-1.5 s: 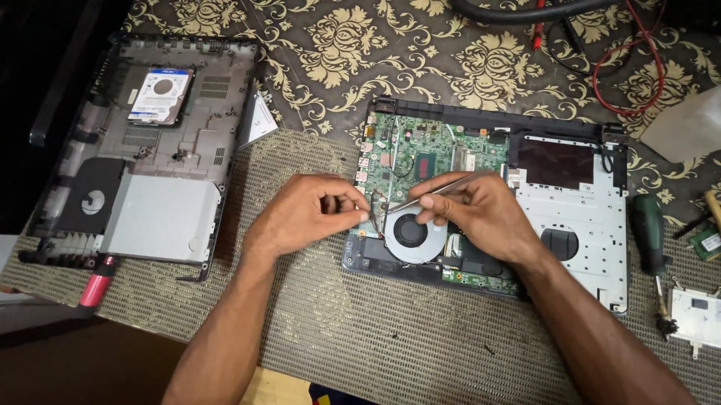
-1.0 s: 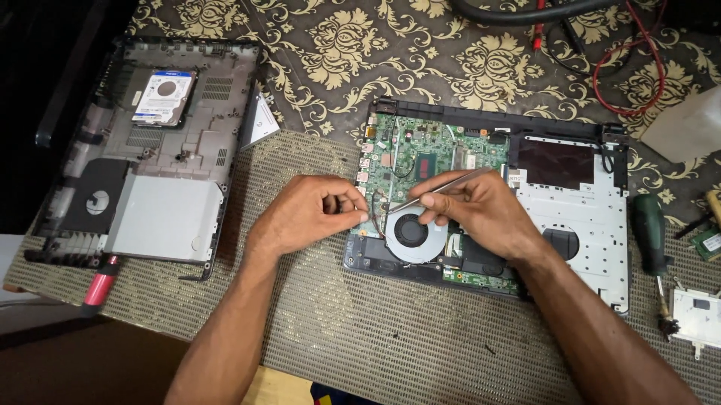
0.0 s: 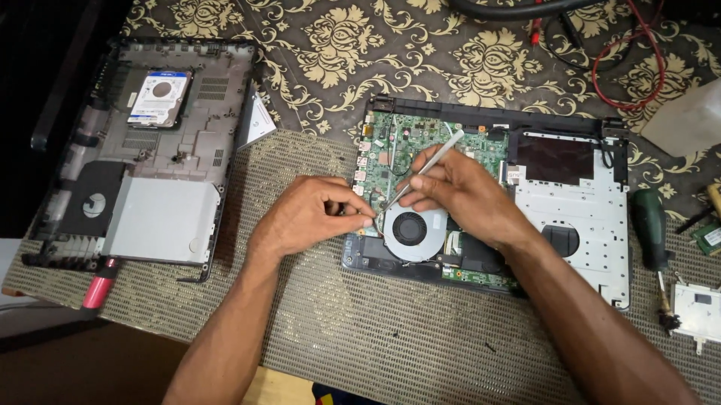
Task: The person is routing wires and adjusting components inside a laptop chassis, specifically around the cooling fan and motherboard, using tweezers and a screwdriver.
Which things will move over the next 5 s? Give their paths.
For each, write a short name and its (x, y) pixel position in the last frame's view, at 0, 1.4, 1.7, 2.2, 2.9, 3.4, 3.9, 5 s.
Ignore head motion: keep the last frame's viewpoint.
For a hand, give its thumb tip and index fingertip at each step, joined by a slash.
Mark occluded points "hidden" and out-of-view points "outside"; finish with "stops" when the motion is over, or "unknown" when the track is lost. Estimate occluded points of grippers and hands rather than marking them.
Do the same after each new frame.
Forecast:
metal tweezers: (422, 171) (404, 156) (401, 157) (392, 160) (391, 159) (386, 158) (390, 161) (522, 153)
right hand: (417, 179)/(408, 173) (401, 166)/(393, 147) (398, 163)/(391, 148) (390, 162)/(380, 146) (386, 163)/(375, 145) (383, 163)/(373, 148) (386, 165)/(381, 152) (517, 155)/(511, 134)

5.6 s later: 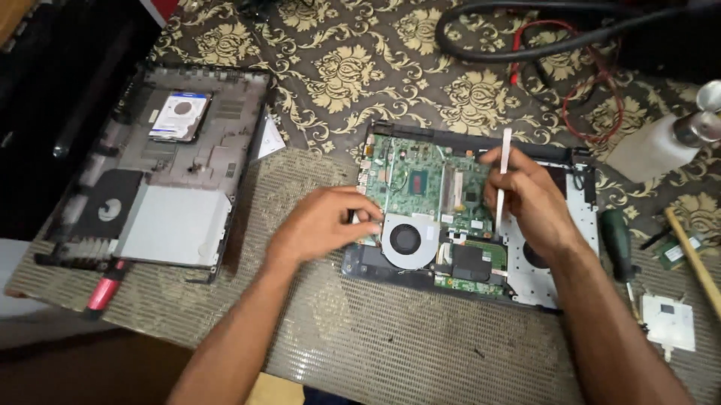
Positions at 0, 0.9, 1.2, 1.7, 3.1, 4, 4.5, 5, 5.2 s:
metal tweezers: (502, 178) (543, 208) (534, 215) (530, 216) (428, 277) (401, 263) (504, 202) (451, 236) (440, 239)
left hand: (376, 221)/(380, 214) (372, 215)/(374, 206) (371, 223)/(372, 206) (381, 232)/(372, 205) (370, 239)/(380, 235) (377, 237)/(373, 226) (379, 242)/(385, 211) (379, 244)/(382, 212) (379, 243)/(380, 212)
right hand: (499, 178)/(482, 162) (537, 205)/(514, 213) (528, 207)/(506, 212) (522, 204)/(502, 209) (421, 279)/(407, 262) (396, 263)/(384, 256) (488, 195)/(460, 204) (421, 248)/(405, 234) (411, 248)/(396, 241)

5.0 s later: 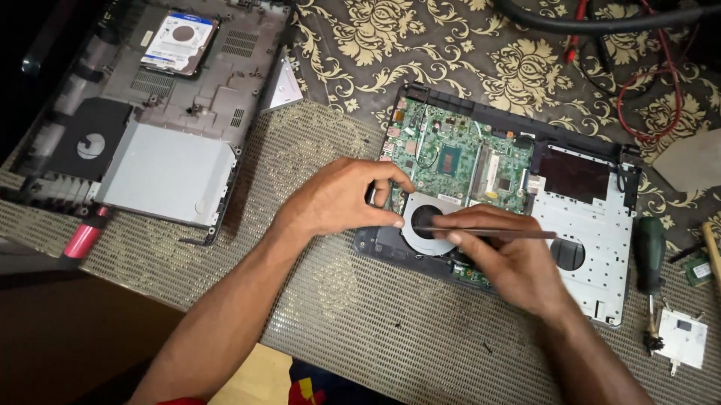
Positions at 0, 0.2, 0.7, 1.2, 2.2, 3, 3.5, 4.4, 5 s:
metal tweezers: (487, 232) (474, 234) (471, 243) (448, 268) (471, 290) (539, 271) (496, 289) (525, 274) (508, 278)
left hand: (399, 228)/(406, 193) (399, 228)/(404, 193) (398, 227)/(406, 193) (398, 224)/(410, 194) (400, 225)/(410, 191) (395, 226)/(404, 202) (380, 246)/(386, 223) (390, 251)/(401, 247) (390, 256)/(395, 246)
right hand: (449, 240)/(434, 222) (439, 239)/(423, 229) (434, 242)/(421, 236) (405, 259)/(405, 249) (441, 278)/(435, 267) (489, 266)/(480, 258) (461, 279)/(452, 275) (480, 268)/(472, 262) (470, 268)/(459, 265)

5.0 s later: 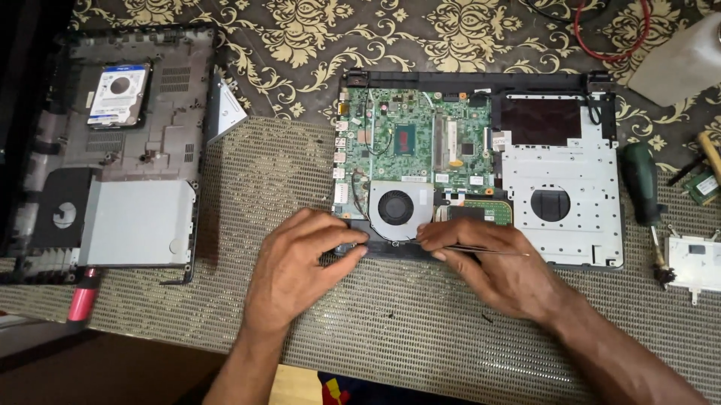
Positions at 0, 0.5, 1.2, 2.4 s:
metal tweezers: (473, 250) (467, 262) (474, 255) (485, 226)
left hand: (360, 253)/(362, 242) (375, 257)/(381, 241) (382, 258)/(395, 245) (378, 257)/(392, 250)
right hand: (434, 249)/(422, 248) (430, 267)/(421, 251) (437, 262)/(427, 247) (442, 236)/(443, 226)

